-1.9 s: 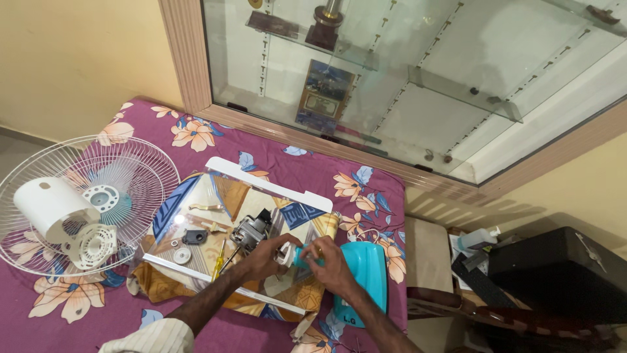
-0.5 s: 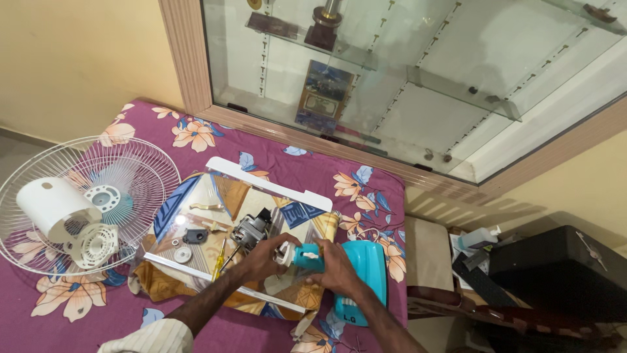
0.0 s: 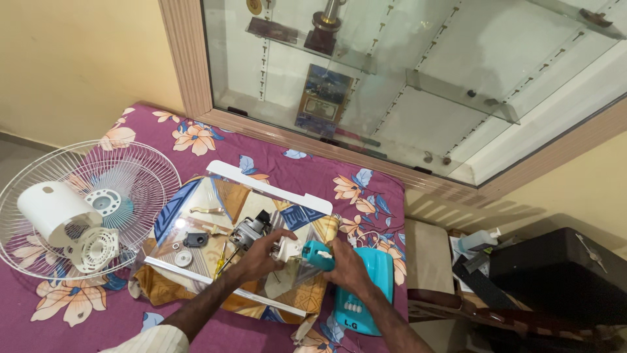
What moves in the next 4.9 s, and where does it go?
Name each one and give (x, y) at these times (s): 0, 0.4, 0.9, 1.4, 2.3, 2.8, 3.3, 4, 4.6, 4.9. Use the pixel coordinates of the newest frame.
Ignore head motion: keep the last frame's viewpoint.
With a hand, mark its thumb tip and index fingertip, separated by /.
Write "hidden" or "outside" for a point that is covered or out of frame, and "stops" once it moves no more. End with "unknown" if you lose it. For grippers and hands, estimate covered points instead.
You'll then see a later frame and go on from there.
white plastic fan neck joint: (288, 249) (290, 247) (290, 245) (291, 251) (296, 245) (296, 245) (293, 248) (282, 245) (280, 240) (285, 236)
left hand: (285, 268)/(296, 239) (284, 271)/(292, 234) (294, 243)/(287, 249) (300, 257)/(285, 236) (299, 248)/(291, 230) (298, 252)/(291, 229) (294, 261)/(293, 234) (289, 260)/(291, 241) (291, 251)/(284, 232) (295, 245)/(284, 226)

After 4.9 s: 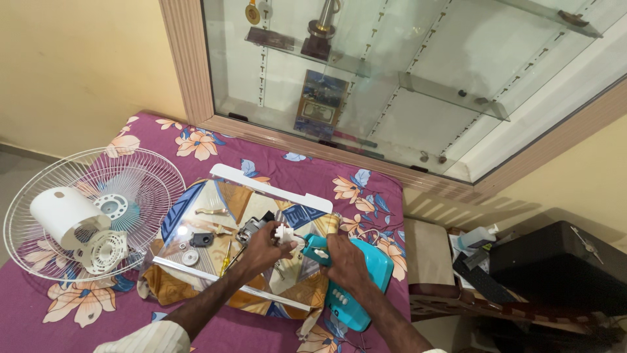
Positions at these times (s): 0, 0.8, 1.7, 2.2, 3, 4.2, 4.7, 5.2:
left hand: (295, 243)/(284, 226) (301, 247)/(290, 223) (289, 256)/(290, 236) (290, 252)/(291, 232) (291, 233)/(287, 223) (297, 231)/(284, 232) (300, 237)/(284, 227) (293, 237)/(280, 222)
right hand: (324, 263)/(329, 246) (320, 263)/(326, 243) (328, 261)/(340, 240) (329, 259)/(340, 238) (326, 261)/(337, 237) (323, 263)/(332, 236) (320, 264)/(329, 240) (315, 264)/(321, 241)

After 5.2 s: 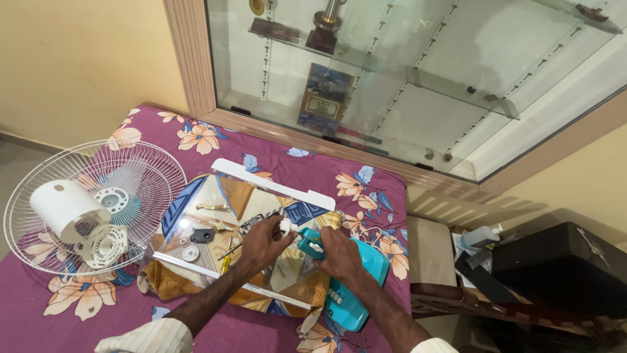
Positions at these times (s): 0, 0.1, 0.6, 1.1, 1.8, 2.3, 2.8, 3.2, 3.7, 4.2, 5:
teal table fan base: (349, 276) (348, 277) (348, 276) (346, 270) (345, 277) (347, 279) (346, 281) (347, 281) (351, 278) (356, 291) (363, 278)
white plastic fan neck joint: (287, 227) (287, 227) (289, 228) (288, 236) (293, 238) (292, 240) (288, 246) (288, 252) (299, 252) (291, 249) (288, 243)
left hand: (295, 235)/(282, 220) (295, 235)/(284, 219) (294, 238)/(288, 223) (292, 251)/(283, 226) (297, 246)/(287, 226) (296, 243)/(278, 243) (291, 238)/(277, 247) (290, 242)/(283, 251) (295, 264)/(287, 239) (291, 264)/(285, 234) (285, 247)/(285, 243)
right hand: (317, 262)/(323, 239) (314, 264)/(322, 239) (311, 261)/(318, 240) (322, 263)/(326, 235) (317, 269)/(325, 236) (318, 271)/(323, 244) (312, 272)/(317, 246) (315, 274)/(320, 246) (328, 273)/(329, 244) (322, 280)/(334, 242) (328, 268)/(335, 241)

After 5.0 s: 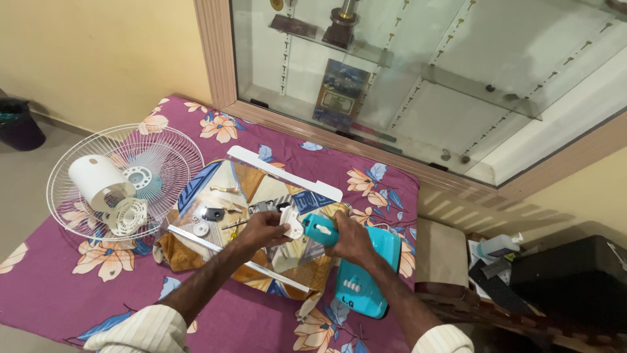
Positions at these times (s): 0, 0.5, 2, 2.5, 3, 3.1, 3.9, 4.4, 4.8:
teal table fan base: (361, 264) (356, 283) (350, 285) (351, 277) (343, 279) (346, 277) (344, 285) (344, 291) (343, 292)
white plastic fan neck joint: (291, 224) (289, 220) (285, 225) (289, 226) (294, 218) (295, 218) (299, 222) (304, 225) (304, 224)
left hand: (287, 227)/(288, 224) (283, 220)/(282, 217) (271, 233)/(273, 217) (281, 239)/(293, 212) (289, 230)/(288, 219) (289, 228)/(286, 217) (292, 230)/(288, 226) (296, 233)/(288, 217) (296, 233)/(291, 219)
right hand: (327, 252)/(336, 226) (323, 260)/(332, 222) (321, 260)/(336, 219) (318, 265)/(326, 233) (316, 262)/(327, 226) (318, 257)/(332, 227) (324, 269)/(335, 229) (328, 274)/(336, 232) (330, 276)/(323, 237)

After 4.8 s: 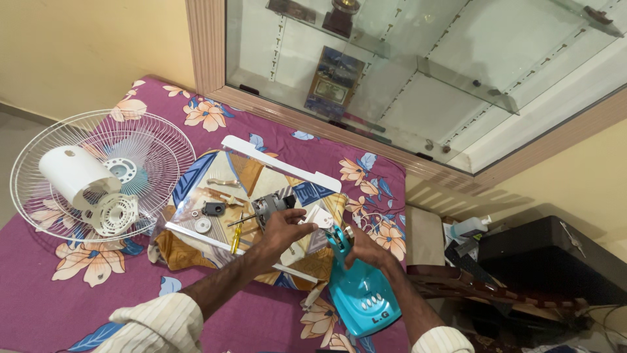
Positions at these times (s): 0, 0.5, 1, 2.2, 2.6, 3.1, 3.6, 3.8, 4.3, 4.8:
teal table fan base: (359, 281) (354, 266) (364, 263) (366, 269) (364, 269) (360, 274) (358, 276) (367, 278) (361, 282) (368, 279)
white plastic fan neck joint: (319, 219) (313, 211) (310, 220) (294, 204) (300, 212) (299, 213) (310, 215) (307, 213) (301, 209) (309, 217)
left hand: (314, 229)/(303, 214) (310, 223)/(296, 204) (309, 234)/(300, 216) (301, 207)/(279, 198) (312, 226)/(306, 197) (297, 225)/(297, 200) (312, 231)/(302, 213) (311, 228)/(303, 212) (309, 216)/(297, 203) (315, 226)/(312, 206)
right hand: (346, 268)/(333, 229) (335, 254)/(340, 221) (334, 249)/(347, 211) (328, 251)/(341, 222) (329, 246)/(344, 222) (327, 249)/(345, 213) (332, 249)/(351, 203) (336, 254)/(348, 216) (331, 263)/(346, 227) (338, 262)/(344, 229)

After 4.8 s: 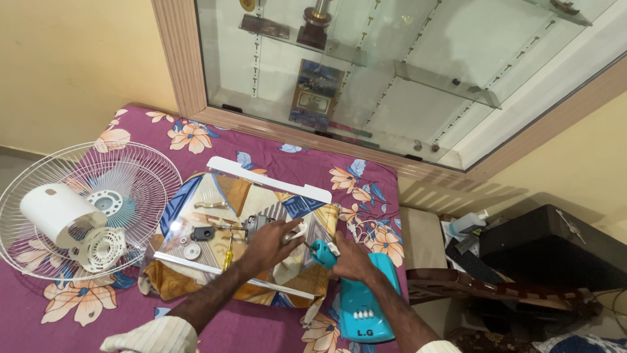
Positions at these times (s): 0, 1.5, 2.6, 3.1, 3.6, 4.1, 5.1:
teal table fan base: (363, 289) (344, 291) (345, 288) (343, 291) (342, 289) (344, 290) (348, 268)
left hand: (303, 241)/(299, 220) (303, 234)/(294, 217) (297, 251)/(295, 235) (301, 251)/(293, 230) (299, 249)/(292, 223) (300, 250)/(293, 229) (287, 252)/(295, 233)
right hand: (331, 275)/(335, 240) (315, 268)/(327, 238) (316, 269)/(326, 244) (320, 268)/(327, 245) (319, 270)/(326, 246) (319, 270)/(327, 244) (321, 262)/(322, 245)

